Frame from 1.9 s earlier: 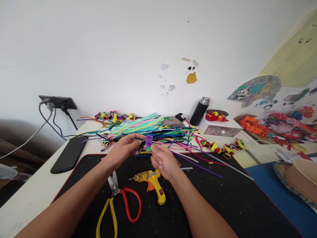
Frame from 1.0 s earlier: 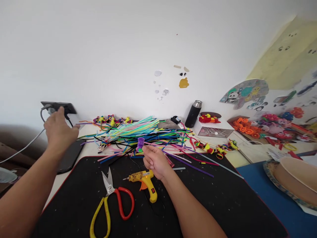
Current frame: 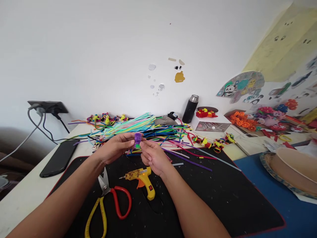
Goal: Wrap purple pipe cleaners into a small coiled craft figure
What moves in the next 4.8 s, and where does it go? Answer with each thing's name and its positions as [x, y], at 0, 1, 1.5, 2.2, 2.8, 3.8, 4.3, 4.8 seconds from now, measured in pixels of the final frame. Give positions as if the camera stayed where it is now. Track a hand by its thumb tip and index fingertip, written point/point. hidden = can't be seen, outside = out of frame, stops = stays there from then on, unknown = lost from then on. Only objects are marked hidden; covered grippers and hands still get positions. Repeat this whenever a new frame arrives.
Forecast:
left hand: [137, 142]/[141, 137] [142, 149]/[146, 134] [142, 149]/[146, 133] [137, 145]/[142, 133] [139, 144]/[142, 135] [136, 144]/[140, 134] stops

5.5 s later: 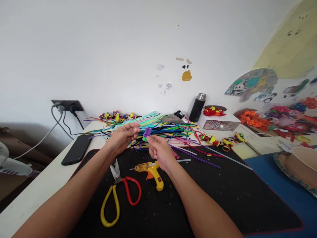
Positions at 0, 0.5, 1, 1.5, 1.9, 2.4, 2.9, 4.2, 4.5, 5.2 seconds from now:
small purple coiled pipe cleaner figure: [147, 134] [146, 134] [144, 134] [145, 134] [146, 134] [145, 134] [144, 134] [140, 133] [142, 134] [150, 144]
purple pipe cleaner: [198, 158] [198, 158] [198, 158] [198, 158] [198, 158] [198, 158] [198, 158] [198, 156] [193, 155] [158, 183]
left hand: [140, 129]/[139, 126] [146, 146]/[149, 123] [146, 141]/[149, 129] [147, 141]/[149, 129] [148, 142]/[149, 130] [148, 141]/[149, 131] [147, 139]/[146, 128] [144, 138]/[144, 128] [145, 140]/[146, 130] [150, 149]/[156, 141]
right hand: [146, 136]/[147, 140] [145, 136]/[147, 141] [149, 134]/[151, 144] [147, 135]/[151, 144] [147, 136]/[150, 143] [146, 136]/[149, 143] [148, 135]/[146, 140] [173, 146]/[173, 148] [174, 142]/[174, 145] [150, 145]/[157, 150]

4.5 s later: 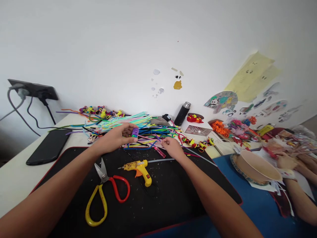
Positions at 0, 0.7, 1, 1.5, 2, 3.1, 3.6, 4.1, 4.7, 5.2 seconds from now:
small purple coiled pipe cleaner figure: [135, 134] [144, 144] [144, 143] [144, 142] [142, 142] [142, 143] [144, 146] [144, 147] [145, 144] [144, 144]
purple pipe cleaner: [178, 155] [152, 178] [148, 178] [150, 168] [167, 161] stops
purple pipe cleaner: hidden hidden hidden hidden hidden hidden [213, 139] [175, 145] [171, 151] [171, 151]
left hand: [139, 140]/[138, 130] [145, 148]/[149, 142] [145, 145]/[148, 140] [146, 142]/[148, 140] [145, 143]/[146, 140] [144, 143]/[145, 143] [146, 145]/[146, 145] [147, 146]/[146, 146] [148, 147]/[147, 143] [148, 149]/[148, 141]
right hand: [162, 143]/[162, 145] [144, 145]/[148, 149] [144, 146]/[147, 151] [144, 150]/[145, 155] [164, 145]/[163, 148] [189, 146]/[191, 149] [212, 146]/[213, 153] [181, 151]/[182, 156] [175, 143]/[175, 144] [189, 146]/[189, 149]

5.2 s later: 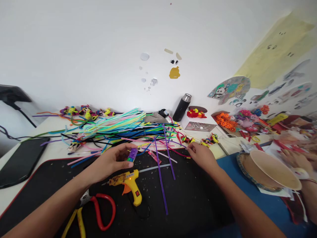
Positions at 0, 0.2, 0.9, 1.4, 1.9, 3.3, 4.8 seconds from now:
small purple coiled pipe cleaner figure: [132, 155] [132, 155] [139, 173] [130, 162] [114, 145] [108, 140] [118, 147]
purple pipe cleaner: [160, 176] [160, 176] [160, 176] [160, 176] [160, 176] [161, 170] [137, 127]
purple pipe cleaner: [168, 154] [168, 154] [168, 164] [140, 165] [133, 157] [120, 146] [136, 157]
left hand: [135, 163]/[138, 149] [137, 163]/[138, 149] [137, 181]/[151, 160] [124, 163]/[140, 156] [109, 144]/[125, 137] [98, 138]/[116, 133] [110, 145]/[126, 140]
right hand: [189, 148]/[189, 151] [192, 151]/[195, 156] [169, 168]/[172, 174] [145, 190]/[152, 192] [150, 183]/[156, 187] [160, 176]/[165, 175] [146, 136]/[148, 136]

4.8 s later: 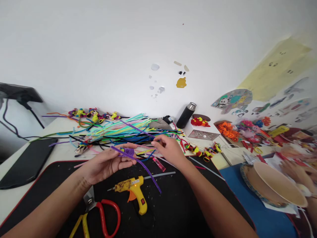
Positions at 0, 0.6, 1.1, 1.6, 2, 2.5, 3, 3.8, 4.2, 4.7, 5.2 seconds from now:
yellow hot glue gun: [134, 188] [134, 188] [134, 188] [134, 188] [134, 188] [134, 188] [134, 188] [134, 189] [131, 188] [146, 167] [153, 143]
purple pipe cleaner: [141, 163] [139, 163] [139, 163] [139, 177] [138, 180] [137, 178] [139, 169] [131, 170] [130, 177] [126, 194] [123, 183]
left hand: [121, 150]/[135, 145] [126, 148]/[137, 146] [130, 153]/[134, 145] [136, 153]/[136, 146] [138, 152]/[136, 150] [136, 149]/[133, 150] [132, 145]/[128, 145] [121, 137]/[117, 138] [122, 140]/[120, 141] [122, 146]/[121, 146] [124, 146]/[122, 148]
right hand: [152, 142]/[153, 142] [133, 168]/[137, 172] [135, 163]/[142, 170] [135, 171]/[143, 177] [133, 175]/[140, 180] [130, 173]/[136, 179] [136, 166]/[134, 170] [139, 201]/[144, 199] [134, 200]/[140, 200] [147, 174]/[149, 182] [152, 144]/[146, 157]

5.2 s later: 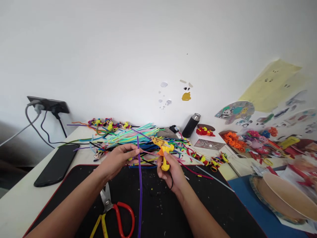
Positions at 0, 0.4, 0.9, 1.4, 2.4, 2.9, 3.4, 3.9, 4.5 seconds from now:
left hand: [142, 150]/[138, 153] [145, 154]/[141, 157] stops
right hand: [164, 150]/[158, 162] [160, 147]/[154, 150] [163, 148]/[153, 155] [155, 153]/[155, 167] stops

